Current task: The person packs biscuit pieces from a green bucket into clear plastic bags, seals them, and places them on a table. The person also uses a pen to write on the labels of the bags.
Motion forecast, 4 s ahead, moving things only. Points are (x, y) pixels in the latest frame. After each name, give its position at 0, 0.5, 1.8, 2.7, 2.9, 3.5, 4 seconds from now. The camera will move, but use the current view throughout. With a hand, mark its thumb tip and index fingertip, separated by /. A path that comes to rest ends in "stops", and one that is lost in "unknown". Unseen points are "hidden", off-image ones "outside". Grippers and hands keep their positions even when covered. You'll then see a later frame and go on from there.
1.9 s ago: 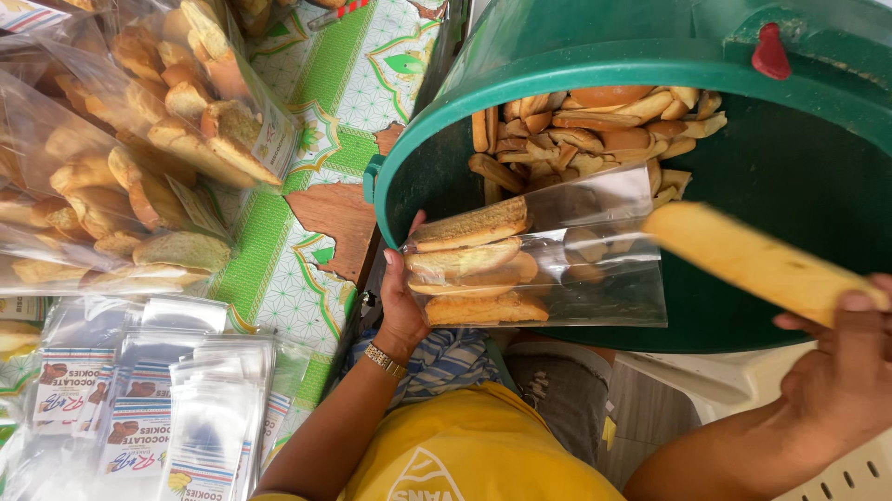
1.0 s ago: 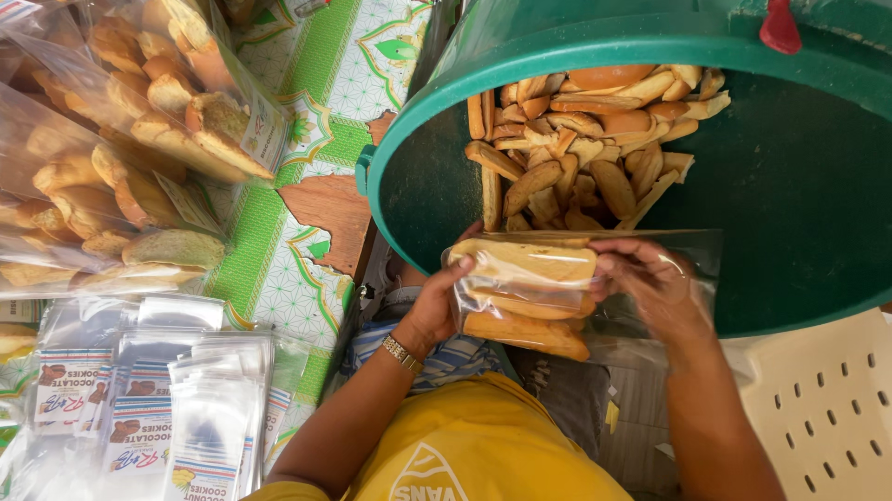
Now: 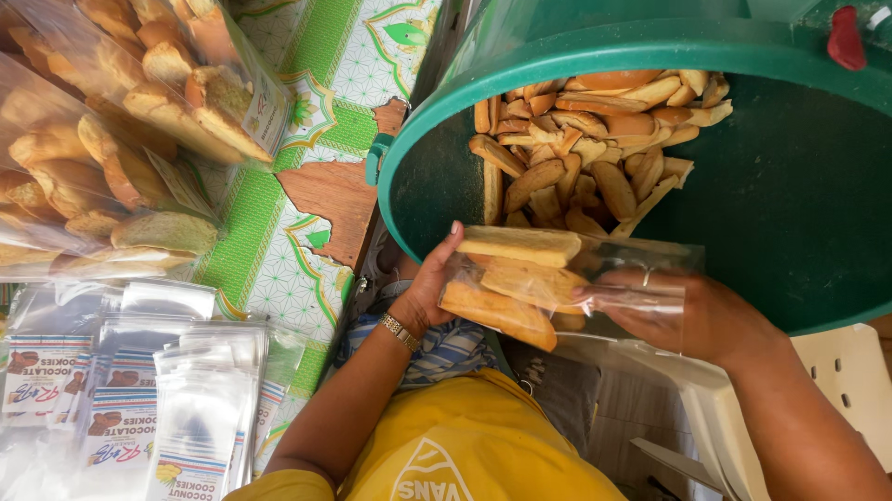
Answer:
clear bag of biscuits: (557, 285) (569, 300) (559, 268) (590, 280) (596, 289) (585, 269) (593, 282)
long biscuit piece: (519, 246) (538, 250) hidden hidden hidden hidden hidden
long biscuit piece: hidden hidden hidden (532, 258) (538, 258) (614, 281) (556, 282)
left hand: (453, 224)/(498, 245) (454, 222)/(503, 243) (477, 230)/(509, 238) (465, 259)/(495, 233) (474, 255)/(499, 229) (461, 244)/(486, 196) (485, 256)/(500, 202)
right hand: (612, 314)/(583, 292) (625, 323)/(586, 297) (646, 261)/(584, 261) (610, 278)/(589, 236) (610, 301)/(591, 251) (695, 285)/(706, 273) (620, 299)/(619, 287)

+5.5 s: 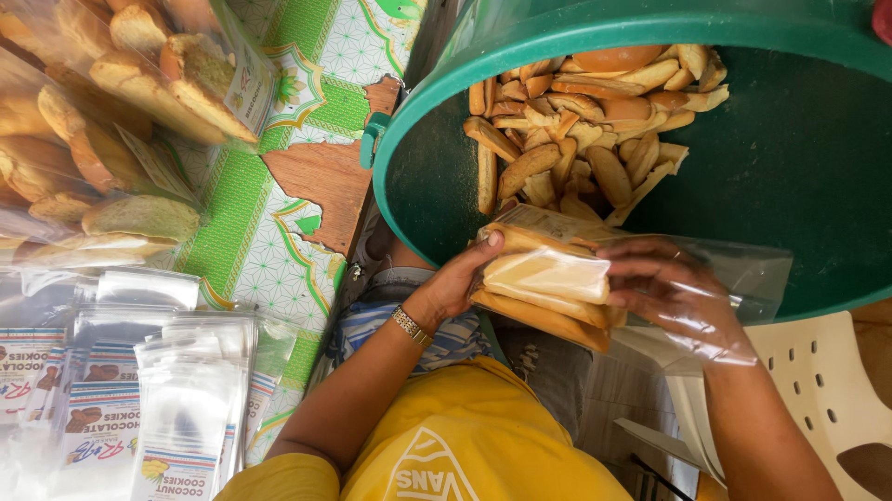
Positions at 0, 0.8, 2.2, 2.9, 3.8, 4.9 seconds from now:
clear bag of biscuits: (599, 283) (586, 268) (549, 263) (550, 256) (550, 258) (487, 298)
long biscuit piece: (546, 274) (526, 252) hidden hidden hidden hidden
left hand: (492, 232)/(519, 233) (464, 220)/(500, 224) (439, 219)/(492, 226) (441, 218)/(496, 223) (439, 219)/(490, 226) (509, 422)/(374, 244)
right hand: (613, 308)/(607, 278) (585, 306)/(580, 289) (588, 250)/(554, 213) (533, 274)/(508, 234) (574, 289)/(541, 279) (487, 406)/(451, 400)

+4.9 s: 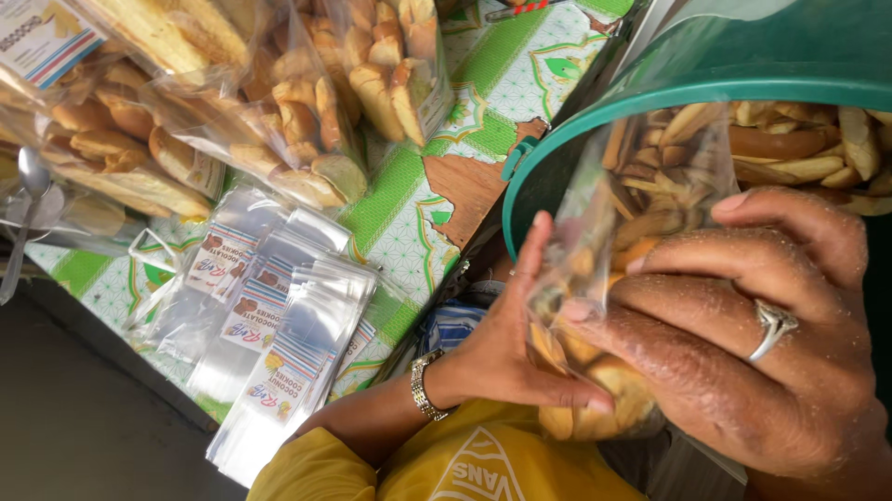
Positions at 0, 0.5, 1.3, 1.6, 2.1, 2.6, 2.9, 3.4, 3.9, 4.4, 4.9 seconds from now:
clear bag of biscuits: (620, 285) (262, 273) (230, 215) stops
red striped pen: (519, 10) (519, 10) (519, 10) (519, 10) (560, 51) (659, 151) (704, 331) (673, 373) (675, 378) (789, 425) (660, 411)
empty clear Biscocho bag: hidden hidden hidden outside outside outside outside outside outside (550, 122) (612, 261)
left hand: (592, 410)/(538, 224) (305, 306)/(191, 247) (193, 182)/(29, 202) (479, 32)/outside (544, 10)/outside (641, 160)/(661, 125) (653, 288)/(643, 260) outside outside (532, 234)/(519, 168) (595, 353)/(609, 330)
right hand: (614, 341)/(600, 313) (773, 289)/(796, 256) (800, 290)/(808, 286) (701, 281)/(703, 266) (667, 303)/(666, 290) (676, 269)/(706, 259) (660, 274)/(681, 263) (658, 330)/(649, 328) (658, 325)/(646, 326) (759, 374)/(722, 340) (632, 357)/(657, 353)

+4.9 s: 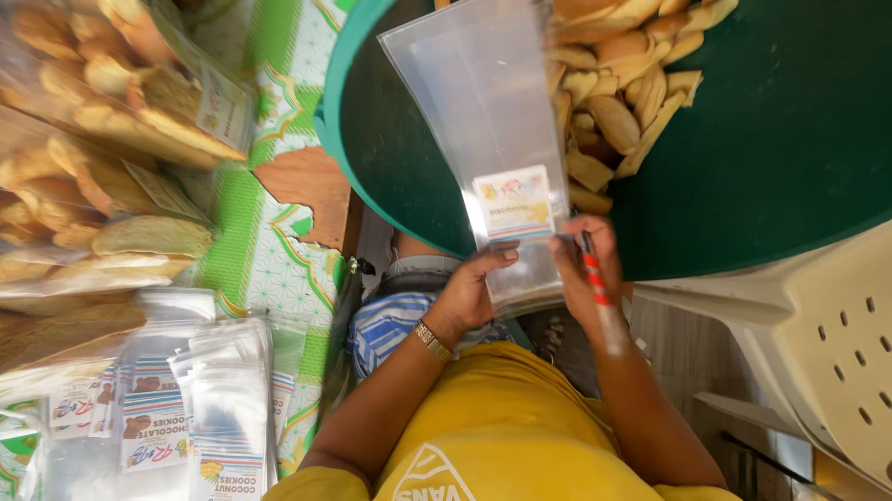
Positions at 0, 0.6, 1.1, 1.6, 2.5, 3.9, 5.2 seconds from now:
red striped pen: (596, 281) (629, 235) (644, 238) (648, 243) (648, 253) (652, 180) (663, 253)
empty clear Biscocho bag: (491, 160) (492, 175) (493, 181) (497, 183) (500, 191) (563, 177) (599, 127)
left hand: (514, 261)/(522, 228) (515, 258)/(505, 218) (518, 260)/(506, 222) (519, 260)/(508, 223) (522, 262)/(514, 225) stops
right hand: (551, 244)/(571, 227) (563, 206)/(571, 211) (572, 191)/(588, 217) (580, 190)/(594, 214) (566, 203)/(583, 230) (614, 194)/(623, 186) (582, 191)/(601, 219)

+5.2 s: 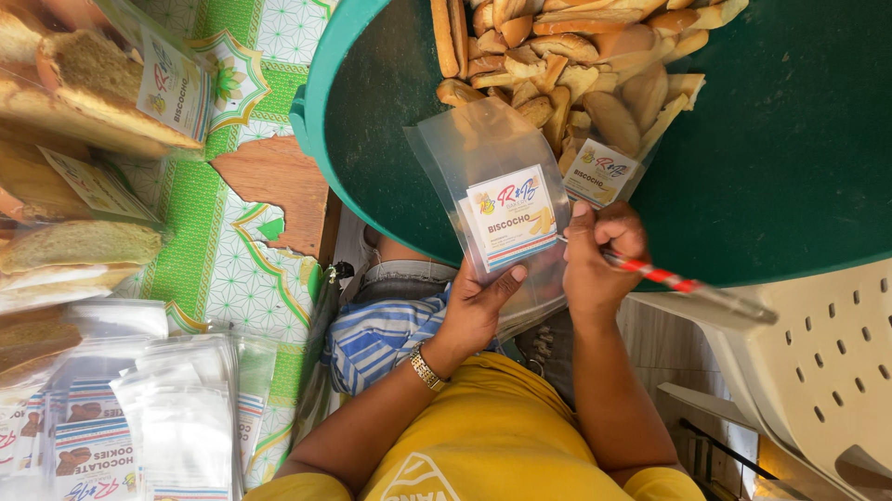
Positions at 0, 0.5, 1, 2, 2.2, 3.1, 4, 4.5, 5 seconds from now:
red striped pen: (669, 280) (661, 286) (654, 293) (665, 212) (732, 176) (679, 266) (691, 267) (666, 277) (691, 246)
empty clear Biscocho bag: (496, 206) (495, 206) (495, 205) (559, 195) (640, 146) (606, 147) stops
empty clear Biscocho bag: hidden hidden hidden (474, 223) (454, 214) (471, 218) stops
left hand: (521, 274)/(511, 236) (521, 272)/(510, 235) (524, 275)/(511, 233) (509, 255)/(515, 227) (491, 249)/(498, 218) (513, 254)/(515, 219) (507, 259)/(508, 222) (509, 264)/(505, 228) (508, 260)/(504, 220)
right hand: (582, 206)/(602, 238) (550, 229)/(584, 253) (555, 222)/(575, 254) (609, 209)/(608, 198) (671, 175)/(684, 156) (578, 202)/(601, 231) (599, 206)/(627, 226) (554, 219)/(583, 248) (618, 203)/(622, 212)

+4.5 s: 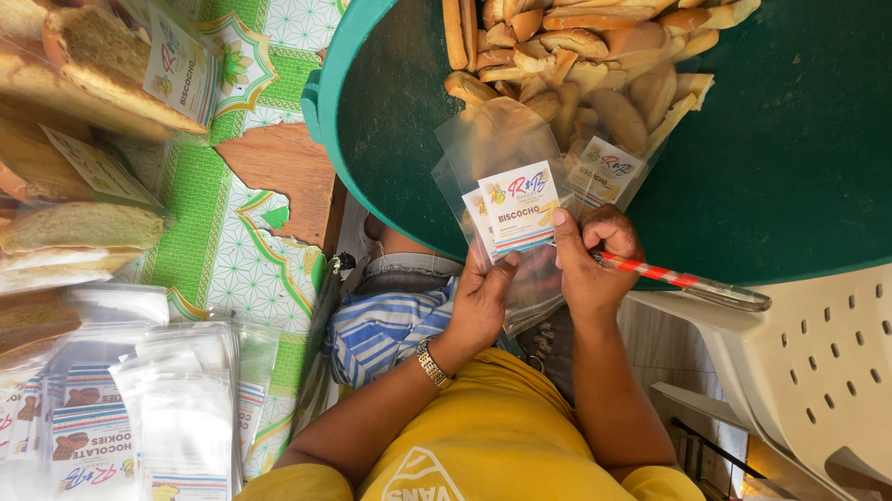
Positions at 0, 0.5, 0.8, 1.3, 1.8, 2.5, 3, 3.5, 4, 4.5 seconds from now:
red striped pen: (669, 277) (694, 247) (635, 198) (699, 209) (658, 260) (655, 268) (652, 272) (645, 278) (611, 213) (183, 237)
empty clear Biscocho bag: (514, 203) (515, 202) (518, 205) (539, 224) stops
empty clear Biscocho bag: (474, 214) (471, 213) (474, 218) (475, 200) (499, 209) (503, 211) (504, 211) (504, 212) (505, 201) (505, 204)
left hand: (511, 261)/(508, 225) (512, 256)/(509, 217) (518, 258)/(511, 218) (497, 244)/(487, 205) (512, 253)/(502, 209) (514, 254)/(505, 213) (515, 256)/(508, 221) (520, 259)/(509, 216) (510, 252)/(505, 217) (489, 242)/(496, 210)
right hand: (558, 216)/(587, 247) (624, 202)/(627, 211) (583, 199)/(581, 182) (634, 171)/(618, 182) (564, 206)/(593, 229) (574, 200)/(594, 230) (557, 213)/(581, 242) (548, 218)/(570, 248) (505, 256)/(531, 225) (375, 263)/(370, 198)

